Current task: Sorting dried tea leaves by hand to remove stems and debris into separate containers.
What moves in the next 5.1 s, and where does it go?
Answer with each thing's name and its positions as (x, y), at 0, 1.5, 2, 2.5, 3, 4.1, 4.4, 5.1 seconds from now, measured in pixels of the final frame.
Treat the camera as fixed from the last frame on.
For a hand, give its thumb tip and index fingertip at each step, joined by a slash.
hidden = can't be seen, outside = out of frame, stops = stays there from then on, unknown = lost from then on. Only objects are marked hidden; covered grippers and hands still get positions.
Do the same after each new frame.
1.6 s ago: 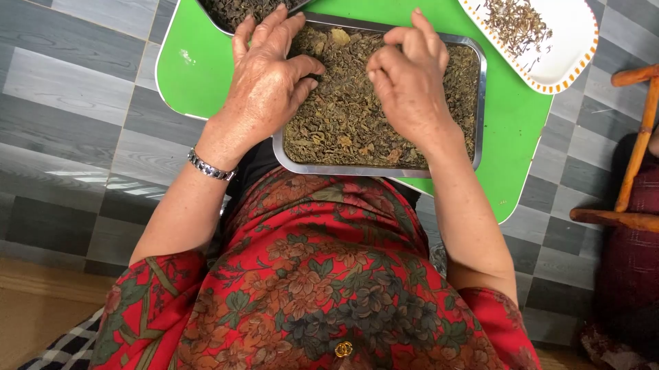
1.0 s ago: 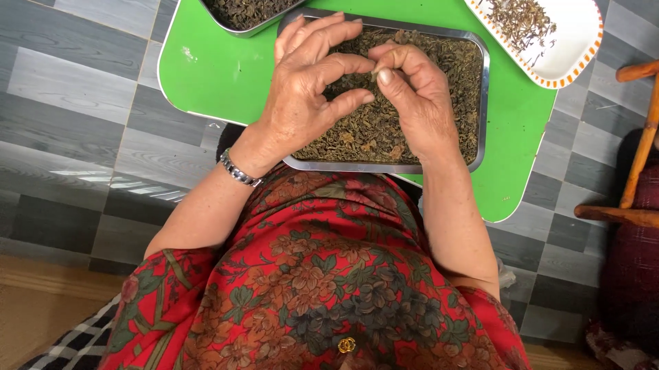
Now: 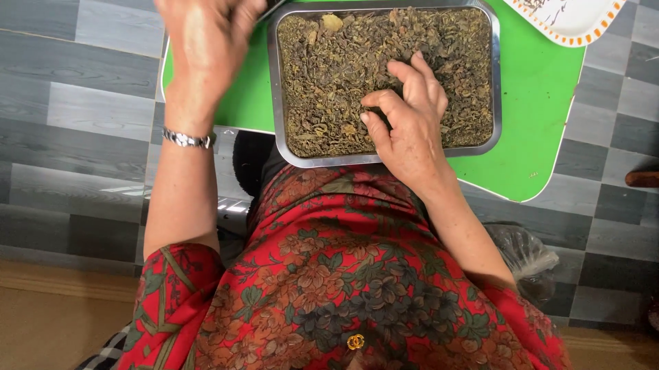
left hand: (275, 12)/(271, 20) (266, 64)/(293, 45) (269, 61)/(294, 48) (268, 62)/(293, 47) (266, 64)/(294, 47) (295, 59)/(315, 54) (319, 70)/(343, 67) (338, 59)/(328, 66)
right hand: (364, 114)/(368, 103) (336, 70)/(335, 49) (341, 71)/(336, 58) (341, 67)/(338, 63) (383, 53)/(355, 65) (383, 79)/(369, 84) (383, 84)/(368, 79) (385, 94)/(374, 87)

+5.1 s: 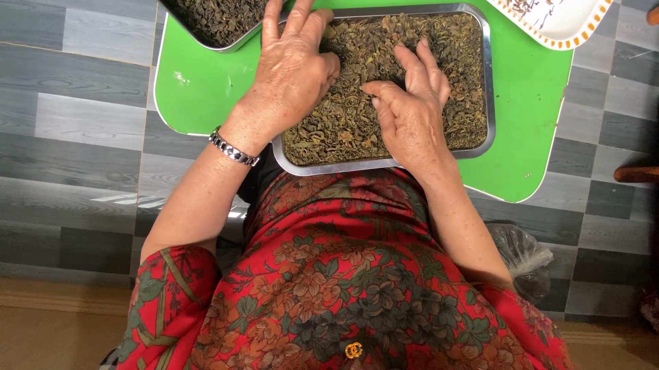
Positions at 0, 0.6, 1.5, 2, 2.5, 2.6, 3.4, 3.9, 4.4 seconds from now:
small dried tea leaf: hidden hidden (343, 76) (344, 78) (345, 87) (345, 88) (352, 74) (319, 41) hidden
left hand: (331, 63)/(321, 71) (332, 72)/(330, 75) (339, 78)/(341, 83) (342, 81)/(344, 87) (346, 89)/(343, 91) (346, 90)/(343, 93) (351, 83)/(353, 59) (317, 42)/(306, 50) (343, 70)/(335, 73)
right hand: (379, 98)/(367, 91) (378, 100)/(368, 91) (346, 80)/(346, 71) (349, 78)/(347, 77) (354, 79)/(351, 85) (357, 78)/(352, 87) (352, 75)/(352, 77) (360, 62)/(355, 55) (380, 94)/(369, 96)

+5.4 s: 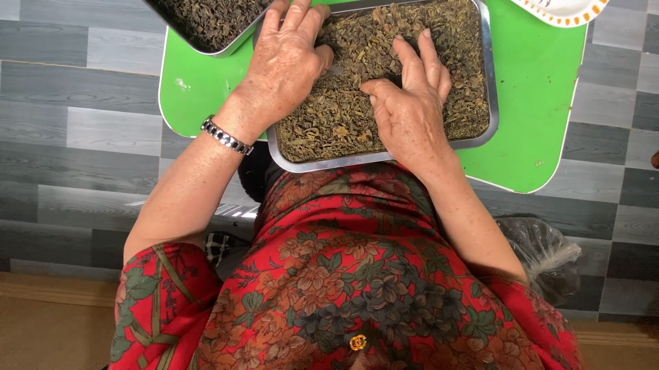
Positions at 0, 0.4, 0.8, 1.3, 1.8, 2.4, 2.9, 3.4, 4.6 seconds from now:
small dried tea leaf: hidden (323, 43) (318, 45) (329, 65) (338, 75) (346, 85) (353, 90) stops
left hand: (325, 57)/(317, 58) (322, 46)/(324, 52) (316, 49)/(317, 50) (323, 72)/(331, 61) (331, 83)/(336, 67) (344, 91)/(342, 68) (351, 91)/(348, 69) (345, 90)/(341, 63) (348, 95)/(339, 67)
right hand: (375, 95)/(366, 91) (375, 96)/(366, 89) (373, 96)/(366, 88) (369, 97)/(366, 86) (371, 90)/(367, 83) (361, 90)/(359, 73) (357, 91)/(359, 83) (358, 90)/(360, 84) (355, 92)/(355, 88)

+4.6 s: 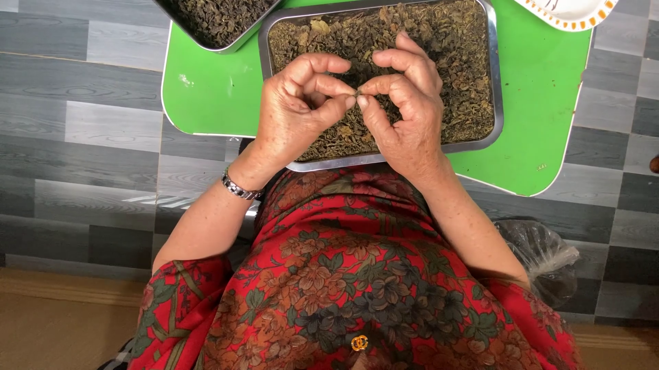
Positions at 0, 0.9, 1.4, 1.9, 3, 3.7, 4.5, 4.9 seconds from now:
left hand: (355, 98)/(347, 69) (345, 98)/(339, 67) (292, 65)/(292, 37) unknown
right hand: (363, 95)/(363, 91) (360, 89)/(353, 75) (385, 81)/(382, 78) (389, 100)/(393, 94) (386, 117)/(389, 108) stops

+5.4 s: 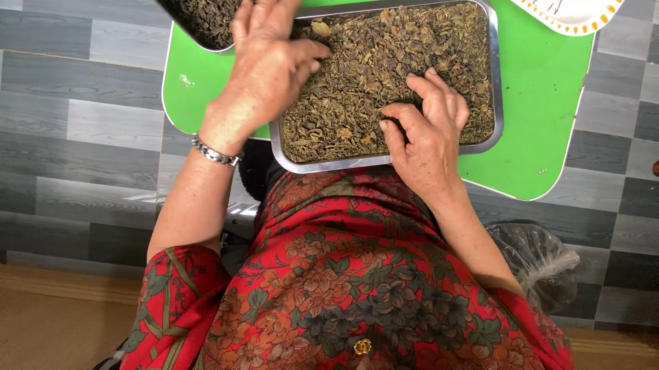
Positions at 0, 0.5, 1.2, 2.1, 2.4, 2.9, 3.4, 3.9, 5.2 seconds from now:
left hand: (321, 71)/(329, 54) (315, 69)/(323, 60) (319, 62)/(338, 63) (300, 76)/(329, 68) (304, 71)/(327, 59) (330, 75)/(352, 66) (316, 69)/(335, 71) (315, 75)/(336, 69) (298, 74)/(317, 77)
right hand: (385, 119)/(387, 111) (384, 119)/(388, 112) (389, 112)/(392, 103) (394, 84)/(384, 82) (379, 66)/(373, 72) (386, 81)/(360, 80) (395, 79)/(371, 81) (377, 72)/(356, 81) (368, 81)/(334, 78)

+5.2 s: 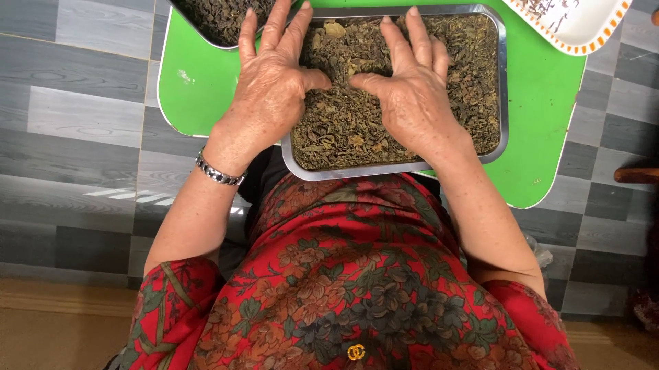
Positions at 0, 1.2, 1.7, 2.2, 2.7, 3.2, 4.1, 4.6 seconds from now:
small dried tea leaf: hidden hidden (361, 74) (371, 78) (369, 82) (361, 84) (358, 86) (359, 88)
left hand: (313, 79)/(333, 83) (299, 75)/(327, 73) (323, 76)/(336, 68) (373, 91)/(370, 64) (364, 86)/(375, 76) (354, 79)/(352, 75) (351, 87)/(357, 82) (356, 88)/(355, 84)
right hand: (384, 90)/(350, 85) (356, 73)/(354, 30) (366, 70)/(368, 67) (373, 81)/(369, 78) (368, 86)/(360, 78) (366, 83)/(354, 75) (361, 89)/(356, 88) (360, 87)/(361, 91)

